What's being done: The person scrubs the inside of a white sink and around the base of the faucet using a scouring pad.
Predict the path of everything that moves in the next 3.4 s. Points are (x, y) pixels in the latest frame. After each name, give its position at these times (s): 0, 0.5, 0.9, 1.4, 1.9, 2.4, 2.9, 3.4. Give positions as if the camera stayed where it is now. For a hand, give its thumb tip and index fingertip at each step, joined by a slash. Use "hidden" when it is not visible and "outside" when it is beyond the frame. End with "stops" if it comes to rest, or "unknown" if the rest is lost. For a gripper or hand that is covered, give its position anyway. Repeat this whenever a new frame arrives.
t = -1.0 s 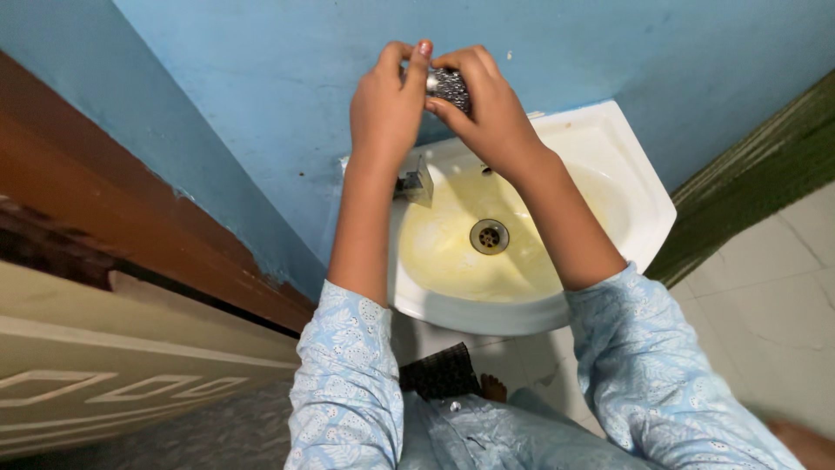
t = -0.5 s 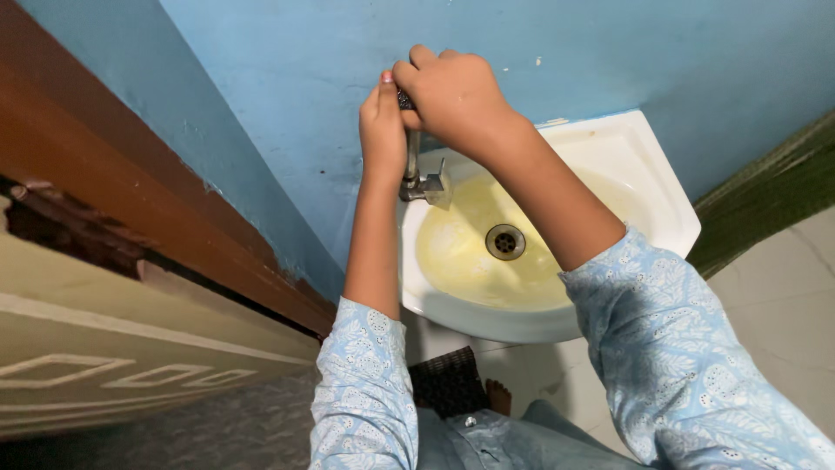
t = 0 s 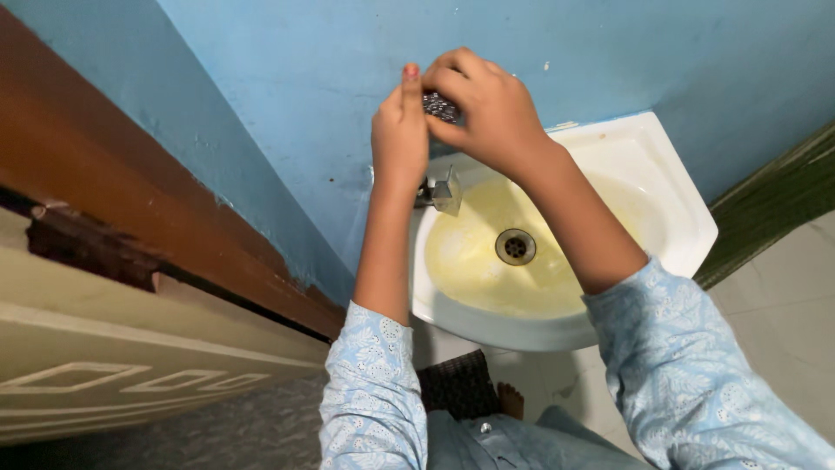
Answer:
steel wool scouring pad: (441, 106) (518, 132) (520, 143) (485, 121) (447, 98) (523, 165) hidden hidden
left hand: (412, 67)/(429, 99) (489, 57)/(468, 94) (480, 61)/(467, 94) (385, 91)/(404, 87) (415, 54)/(440, 73) (450, 77)/(436, 114) (387, 146)/(371, 141) (468, 100)/(444, 73)
right hand: (429, 120)/(432, 90) (495, 139)/(513, 103) (496, 147)/(517, 117) (411, 109)/(412, 90) (435, 116)/(430, 83) (504, 162)/(522, 139) (424, 136)/(426, 103) (386, 128)/(384, 106)

